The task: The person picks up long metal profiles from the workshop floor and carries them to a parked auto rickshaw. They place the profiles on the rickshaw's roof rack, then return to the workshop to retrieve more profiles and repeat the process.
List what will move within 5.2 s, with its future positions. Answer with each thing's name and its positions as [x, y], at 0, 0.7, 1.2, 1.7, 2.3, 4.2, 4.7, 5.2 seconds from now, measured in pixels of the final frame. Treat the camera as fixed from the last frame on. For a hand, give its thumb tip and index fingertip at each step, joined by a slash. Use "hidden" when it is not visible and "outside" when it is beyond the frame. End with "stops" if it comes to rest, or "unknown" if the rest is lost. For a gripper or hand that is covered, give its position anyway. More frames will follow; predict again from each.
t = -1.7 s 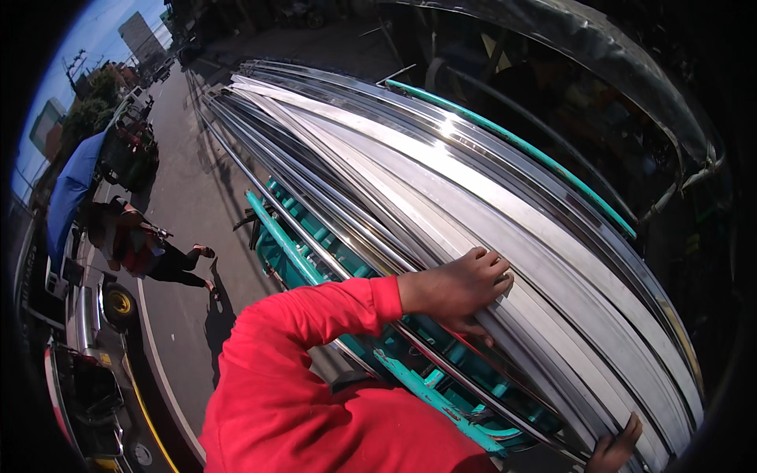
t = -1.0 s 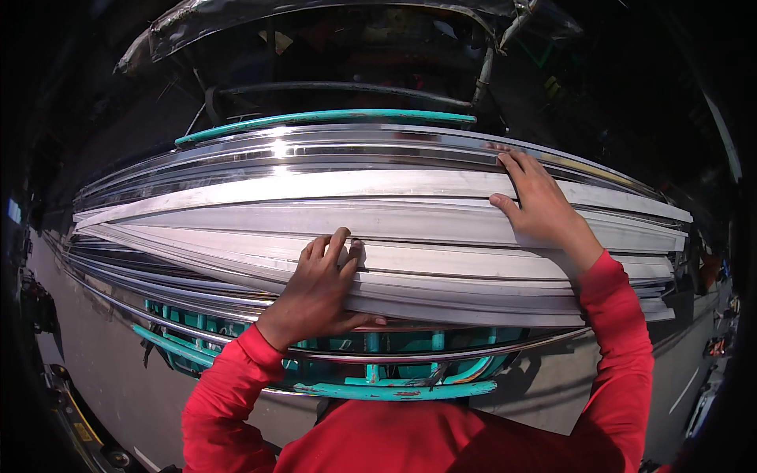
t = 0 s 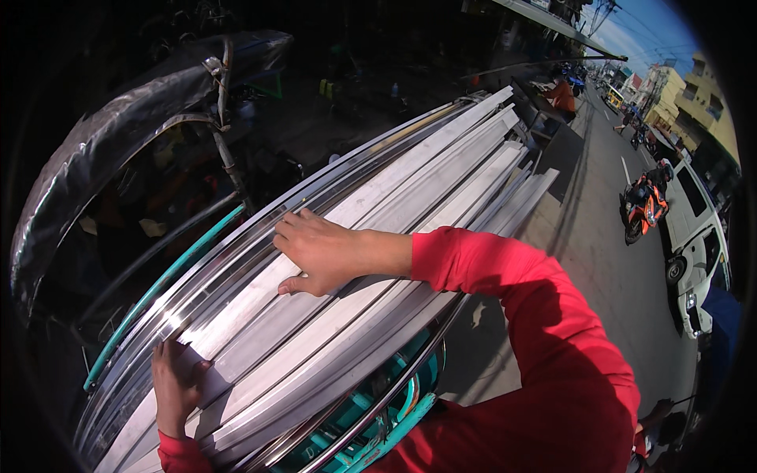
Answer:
bundle of long flat silver metal bars: [337, 352] [337, 352] [337, 352] [337, 352] [337, 352] [366, 389] [372, 400] [373, 398]
long flat silver metal bar: [245, 302] [243, 307] [239, 291] [274, 357] hidden hidden hidden hidden
left hand: [202, 365]/[181, 349] [196, 358]/[181, 367] [169, 346]/[159, 373] [191, 405]/[184, 405] [217, 419]/[194, 404] [267, 444]/[259, 415] [275, 450]/[264, 427] [275, 452]/[264, 427]
right hand: [288, 285]/[285, 243] [281, 277]/[312, 259] [264, 264]/[304, 247] [314, 318]/[356, 299] [390, 257]/[379, 209] [426, 339]/[410, 305] [438, 340]/[423, 314] [450, 348]/[425, 310]

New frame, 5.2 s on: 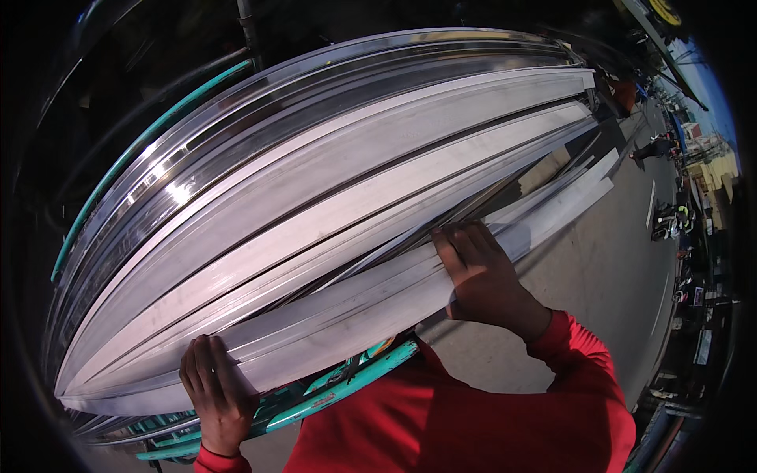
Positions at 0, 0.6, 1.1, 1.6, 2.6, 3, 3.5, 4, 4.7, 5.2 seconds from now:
bundle of long flat silver metal bars: [343, 319] [354, 350] [339, 349] [341, 326] [352, 321] [361, 319] [385, 327] [430, 339] [455, 301] [447, 300]
left hand: [219, 371]/[210, 340] [243, 389]/[225, 363] [311, 399]/[248, 333] [300, 358]/[247, 322] [292, 346]/[240, 319] [287, 353]/[238, 320] [406, 384]/[412, 360] [412, 336]/[424, 276] [443, 330]/[430, 263] [423, 329]/[429, 270]
right hand: [450, 292]/[439, 238] [443, 324]/[436, 296] [455, 314]/[448, 276] [461, 284]/[448, 239] [437, 270]/[436, 244] [427, 263]/[426, 241] [420, 287]/[421, 266] [417, 305]/[417, 274] [497, 283]/[488, 231] [496, 288]/[503, 252]

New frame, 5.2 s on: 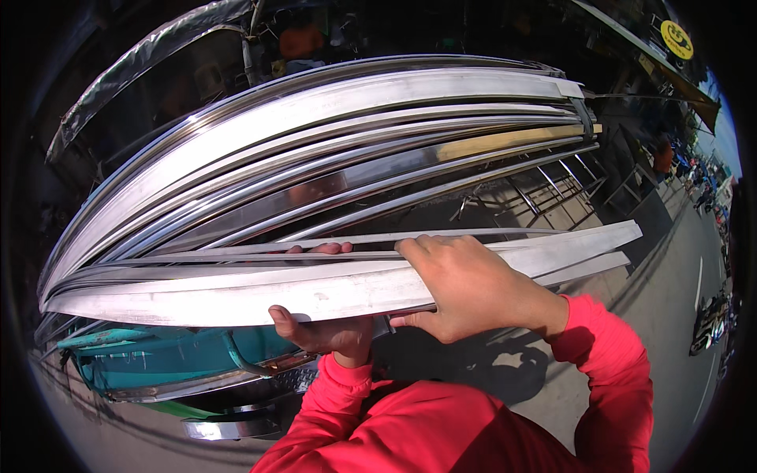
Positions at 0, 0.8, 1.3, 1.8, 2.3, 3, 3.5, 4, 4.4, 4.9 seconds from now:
bundle of long flat silver metal bars: [307, 290] [286, 299] [259, 295] [260, 291] [237, 287] [208, 290] [197, 320] [211, 357] [226, 382] [276, 412]
left hand: [263, 308]/[293, 246] [321, 326]/[353, 238] [307, 332]/[336, 231] [309, 310]/[323, 232] [311, 299]/[305, 215] [303, 293]/[313, 252] [294, 320]/[329, 286] [309, 373]/[347, 336] [343, 402]/[379, 367] [439, 434]/[456, 401]
right hand: [409, 315]/[418, 258] [430, 320]/[408, 234] [431, 308]/[439, 262] [438, 308]/[440, 258] [436, 315]/[435, 249] [441, 304]/[440, 251] [453, 329]/[458, 274] [470, 367]/[475, 317] [487, 386]/[494, 338] [533, 401]/[540, 356]

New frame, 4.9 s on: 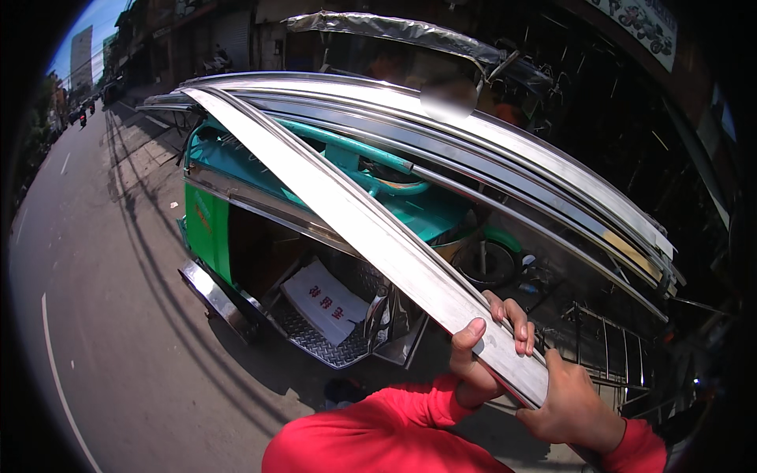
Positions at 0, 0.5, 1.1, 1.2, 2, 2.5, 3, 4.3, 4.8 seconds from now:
bundle of long flat silver metal bars: [373, 236] [379, 263] [375, 266] [360, 260] [393, 306] [386, 307] [373, 305] [348, 272] [361, 261]
left hand: [473, 327]/[498, 318] [484, 368]/[506, 354] [347, 322]/[407, 277] [296, 275]/[354, 238] [274, 194]/[332, 172] [246, 220]/[333, 190] [236, 221]/[335, 190] [391, 352]/[449, 309] [408, 334]/[451, 301]
right hand: [523, 415]/[552, 377] [521, 441]/[551, 406] [521, 441]/[549, 405] [522, 443]/[548, 407] [497, 444]/[520, 414] [493, 447]/[511, 426] [488, 452]/[509, 431] [501, 445]/[523, 415] [508, 447]/[525, 414]

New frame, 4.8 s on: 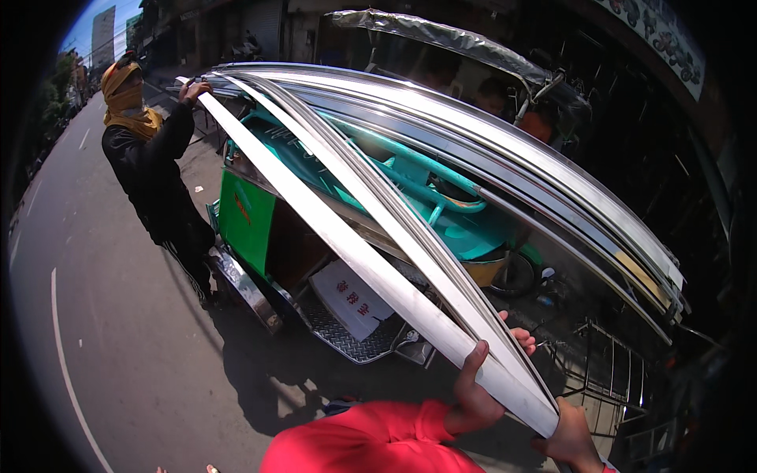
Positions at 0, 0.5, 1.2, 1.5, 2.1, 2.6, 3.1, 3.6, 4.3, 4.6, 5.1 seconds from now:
bundle of long flat silver metal bars: [426, 272] [427, 279] [438, 293] [445, 294] [471, 303] [484, 310] [467, 341] [413, 428] outside hidden hidden
left hand: [477, 342]/[505, 314] [470, 344]/[503, 317] [493, 337]/[503, 320] [502, 337]/[512, 317] [512, 316]/[519, 311] [498, 312]/[525, 307] [498, 362]/[512, 343] [423, 432]/[448, 429] outside [158, 448]/[195, 447] unknown
right hand: [534, 442]/[549, 415] [517, 446]/[545, 416] [519, 444]/[539, 420] [533, 442]/[557, 420] [546, 438]/[568, 408] [551, 427]/[571, 409] outside/[566, 442] outside unknown

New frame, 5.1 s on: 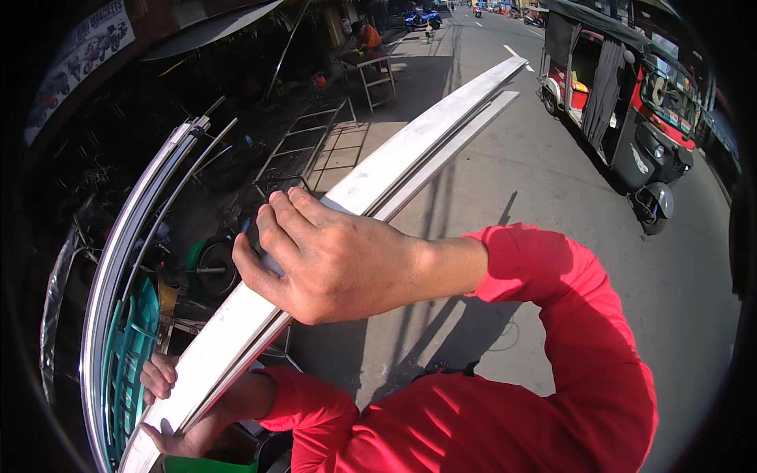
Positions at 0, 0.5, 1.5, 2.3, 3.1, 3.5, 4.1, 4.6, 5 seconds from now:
bundle of long flat silver metal bars: [195, 372] [221, 268] [231, 155] [337, 47] [426, 42] [407, 45] [399, 50] stops
left hand: [144, 424]/[146, 393] [182, 297]/[177, 248] [223, 143]/[237, 131] [350, 31]/[352, 25] [437, 32]/[426, 30] [423, 32]/[417, 31] [408, 37]/[403, 36] [405, 37]/[401, 36] [403, 43]/[397, 41]
right hand: [281, 274]/[257, 241] [369, 137]/[358, 99] [353, 76]/[346, 68] [417, 28]/[401, 18] [443, 42]/[436, 31] [426, 37]/[420, 29] [412, 41]/[404, 33] [404, 38]/[400, 34] [401, 42]/[396, 38]

